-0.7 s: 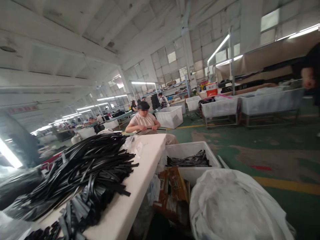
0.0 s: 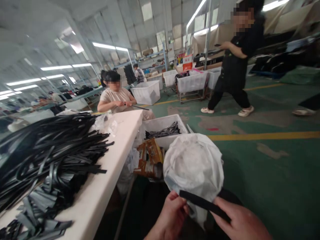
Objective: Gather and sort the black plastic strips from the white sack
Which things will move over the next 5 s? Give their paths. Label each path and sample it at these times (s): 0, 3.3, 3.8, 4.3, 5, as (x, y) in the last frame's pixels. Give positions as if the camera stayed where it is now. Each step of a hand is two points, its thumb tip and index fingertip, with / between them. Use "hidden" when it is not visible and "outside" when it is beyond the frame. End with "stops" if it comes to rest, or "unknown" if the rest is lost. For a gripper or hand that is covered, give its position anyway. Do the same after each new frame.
single black plastic strip: (205, 205) (251, 226) (219, 183) (198, 172) (211, 187)
clear plastic sleeve: hidden hidden (190, 176) (188, 189) (187, 190)
left hand: (188, 196)/(185, 195) (184, 161)/(180, 159) (183, 172)/(182, 171) (188, 196)/(179, 180) (187, 184)/(184, 186)
right hand: (212, 211)/(210, 214) (239, 214)/(237, 229) (216, 187)/(210, 198) (193, 182)/(195, 187) (211, 196)/(215, 218)

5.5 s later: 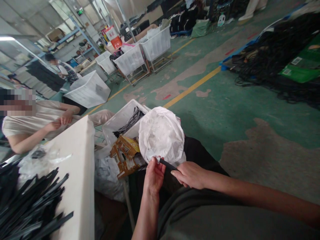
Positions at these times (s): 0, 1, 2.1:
single black plastic strip: (169, 166) hidden (169, 173)
clear plastic sleeve: (158, 160) hidden (153, 173)

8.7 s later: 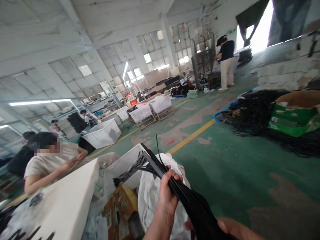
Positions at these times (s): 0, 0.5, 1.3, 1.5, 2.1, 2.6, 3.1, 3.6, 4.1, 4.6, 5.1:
bundle of black plastic strips: (184, 195) (189, 193) (172, 212) (173, 211) (183, 204) (199, 187) (198, 187) (195, 187) (168, 192) (169, 178) (167, 174)
clear plastic sleeve: hidden hidden hidden hidden hidden hidden hidden hidden (167, 226) (168, 218) (166, 216)
left hand: (171, 170)/(168, 168) (159, 174)/(161, 172) (173, 201)/(172, 200) (165, 199)/(172, 204) (174, 205)/(176, 211) unknown

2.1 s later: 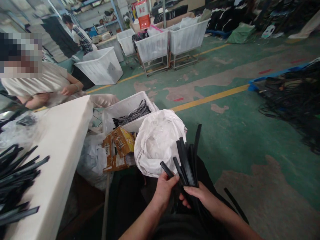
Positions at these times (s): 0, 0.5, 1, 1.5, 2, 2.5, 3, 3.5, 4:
bundle of black plastic strips: (189, 177) (211, 162) (207, 160) (203, 159) (175, 163) (183, 151) (180, 144) (185, 150) (185, 183)
clear plastic sleeve: hidden hidden hidden hidden (167, 194) (169, 188) (167, 184) (148, 184) (154, 172)
right hand: (182, 187)/(180, 195) (199, 168)/(199, 176) (197, 166)/(198, 174) (195, 166)/(196, 174) (170, 180)/(168, 184) (173, 164)/(176, 169) (168, 153)/(171, 157) (177, 161)/(177, 163) (183, 202)/(186, 203)

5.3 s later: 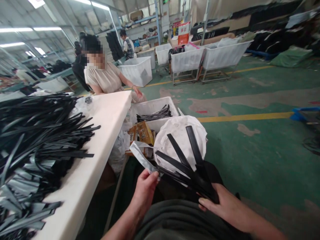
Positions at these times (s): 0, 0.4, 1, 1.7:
bundle of black plastic strips: (196, 179) (184, 173) (187, 174) (195, 168)
clear plastic sleeve: (143, 159) (152, 173) (163, 179) (169, 172)
left hand: (160, 173)/(159, 171) (161, 180)/(160, 177) (169, 180)/(168, 179) (179, 176)/(176, 175)
right hand: (198, 196)/(198, 200) (181, 189)/(182, 192) (187, 189)/(188, 191) (190, 183)/(190, 184)

